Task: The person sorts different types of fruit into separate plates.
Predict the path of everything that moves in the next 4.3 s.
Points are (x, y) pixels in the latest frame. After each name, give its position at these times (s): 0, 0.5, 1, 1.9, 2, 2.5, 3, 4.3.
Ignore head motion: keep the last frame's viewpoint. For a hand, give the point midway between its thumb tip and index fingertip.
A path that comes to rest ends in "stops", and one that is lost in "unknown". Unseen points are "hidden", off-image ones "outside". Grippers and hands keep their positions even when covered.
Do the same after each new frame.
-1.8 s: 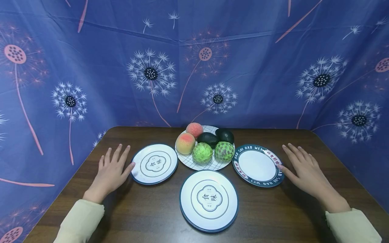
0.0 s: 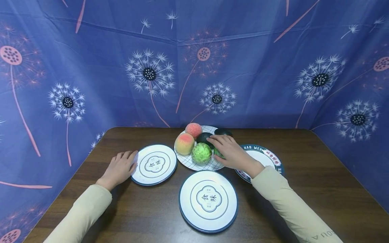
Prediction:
light green custard apple: (202, 153) (202, 153) (200, 153) (200, 153) (200, 153) (201, 153) (198, 151) (169, 157)
right hand: (213, 148) (205, 154) (202, 156) (200, 156) (200, 155) (200, 156) (198, 154) (169, 161)

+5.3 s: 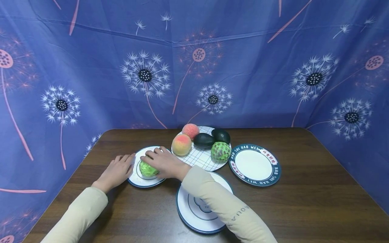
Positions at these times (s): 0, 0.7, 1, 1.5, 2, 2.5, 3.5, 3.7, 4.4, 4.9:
right hand: (149, 169) (143, 171) (144, 170) (148, 167) (146, 167) (150, 167) (178, 153) (186, 152) (208, 150) (216, 151)

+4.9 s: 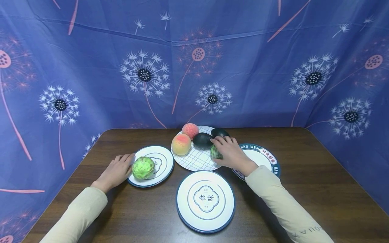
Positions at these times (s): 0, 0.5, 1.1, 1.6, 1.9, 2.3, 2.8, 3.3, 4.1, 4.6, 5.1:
dark-spotted green custard apple: (219, 152) (219, 152) (219, 152) (216, 150) (213, 149) (204, 148) (193, 148) (179, 151) (164, 155) (162, 157) (160, 157)

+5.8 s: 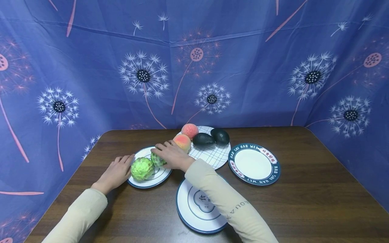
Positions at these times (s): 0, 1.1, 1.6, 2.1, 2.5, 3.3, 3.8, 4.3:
left hand: (134, 162) (134, 162) (134, 162) (133, 161) (131, 156) (147, 151) (167, 160) (179, 171)
right hand: (159, 160) (159, 158) (161, 157) (172, 153) (185, 148) (203, 141) stops

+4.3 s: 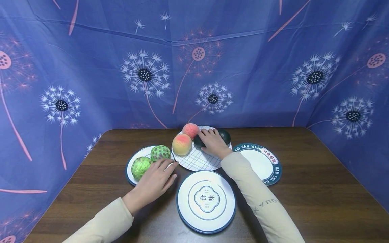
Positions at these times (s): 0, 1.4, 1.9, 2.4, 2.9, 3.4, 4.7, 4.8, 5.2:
dark avocado: (204, 141) (205, 143) (205, 148) (206, 154) (205, 163) (204, 175) (203, 179) (202, 180) (200, 183)
left hand: (180, 170) (191, 184) stops
right hand: (202, 141) (204, 145) (205, 149) (207, 155) (207, 165) (205, 178) (207, 180) (206, 182) (204, 184)

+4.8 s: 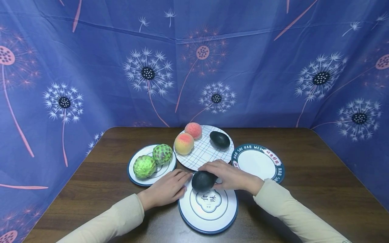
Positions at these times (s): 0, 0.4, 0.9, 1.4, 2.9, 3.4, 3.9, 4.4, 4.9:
right hand: (208, 182) (206, 185) (205, 187) (207, 184) (224, 140) (222, 139) (223, 139) stops

